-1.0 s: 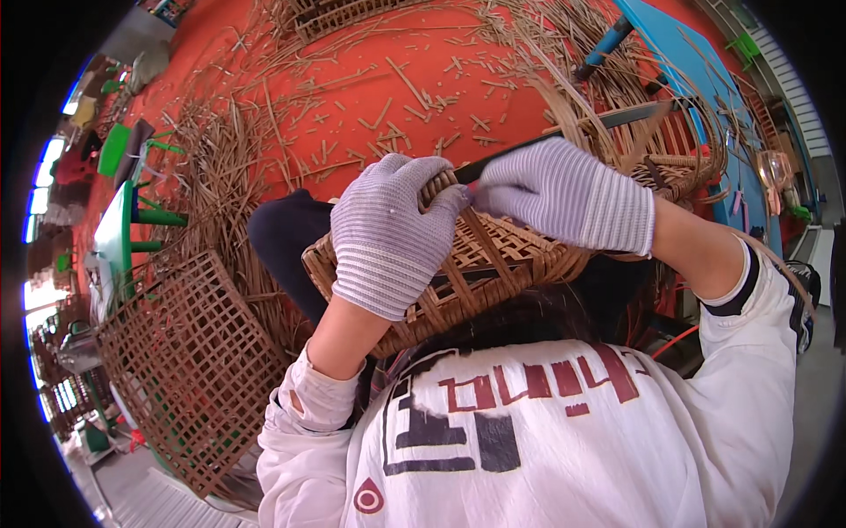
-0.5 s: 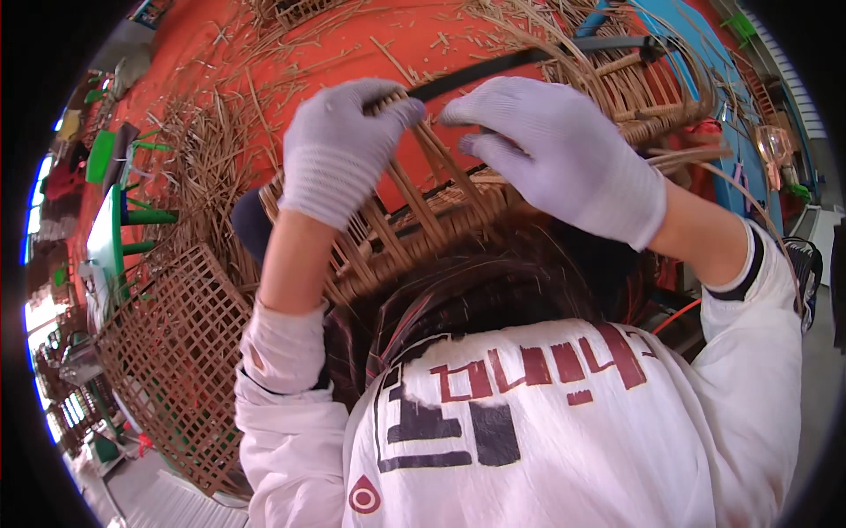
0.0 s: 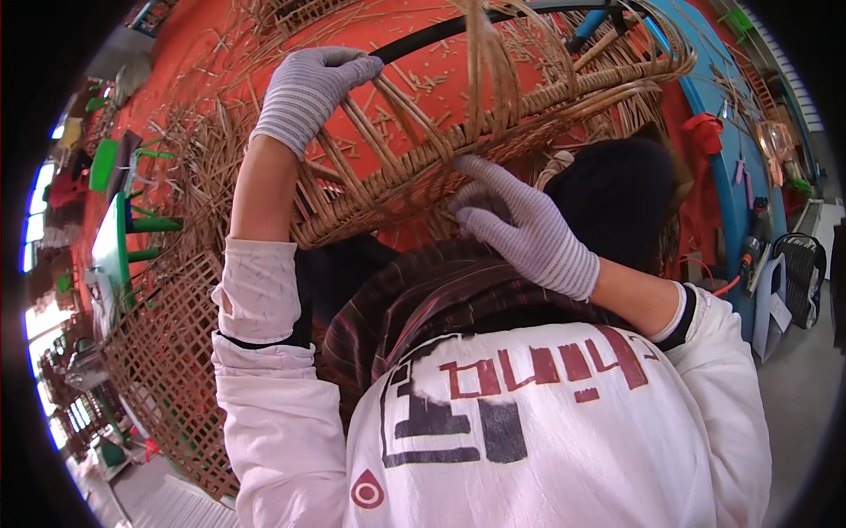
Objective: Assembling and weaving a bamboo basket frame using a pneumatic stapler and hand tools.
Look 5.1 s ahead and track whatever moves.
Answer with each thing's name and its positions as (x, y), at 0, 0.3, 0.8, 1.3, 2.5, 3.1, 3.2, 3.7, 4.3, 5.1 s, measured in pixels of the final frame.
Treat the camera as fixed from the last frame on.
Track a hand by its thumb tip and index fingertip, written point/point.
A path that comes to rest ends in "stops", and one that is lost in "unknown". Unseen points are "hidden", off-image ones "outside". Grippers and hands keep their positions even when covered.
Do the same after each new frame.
woven basket frame with black rim: (476, 125) (472, 123) (456, 154) (471, 156) (471, 167) (488, 167) (487, 163) (485, 172) (490, 175) (487, 169)
long bamboo weaving strip: (632, 90) (643, 88) (660, 105) (686, 124) (693, 135) (713, 84) (716, 81) (706, 121) (709, 158) (701, 74)
left hand: (379, 64)/(363, 62) (370, 66)/(354, 64) (387, 73)/(370, 70) (383, 82)/(372, 78) (405, 106)/(387, 95) (416, 126)/(391, 106) (417, 114)/(390, 89) (413, 111)/(398, 106) (413, 114)/(410, 108) (424, 117)/(397, 95)
right hand: (466, 216)/(458, 162) (457, 203)/(446, 163) (444, 95)/(422, 72) (420, 92)/(407, 92) (435, 91)/(433, 98) (362, 67)/(395, 80) (362, 75)/(400, 84) (418, 53)/(424, 48) (470, 145)/(446, 131) (403, 80)/(420, 74)

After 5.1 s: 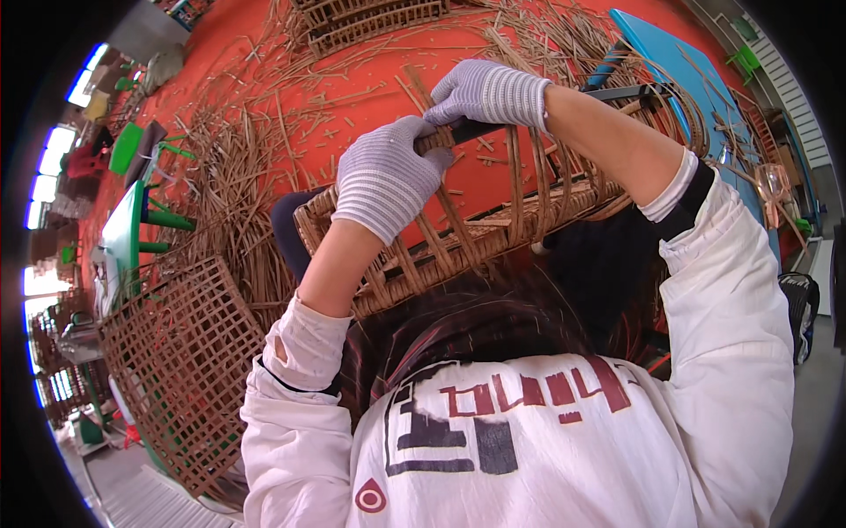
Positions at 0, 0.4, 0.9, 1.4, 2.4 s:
woven basket frame with black rim: (496, 211) (493, 211) (498, 219) (496, 210) (523, 161)
long bamboo weaving strip: (694, 125) (686, 77) (697, 174) (635, 208) (683, 208)
left hand: (445, 159)/(422, 136) (453, 146)/(441, 120) (449, 142)/(448, 136) (451, 147)/(441, 134) (410, 102)/(389, 115)
right hand: (429, 123)/(443, 118) (442, 112)/(452, 117) (472, 167)/(455, 156) (454, 124)/(456, 111) unknown

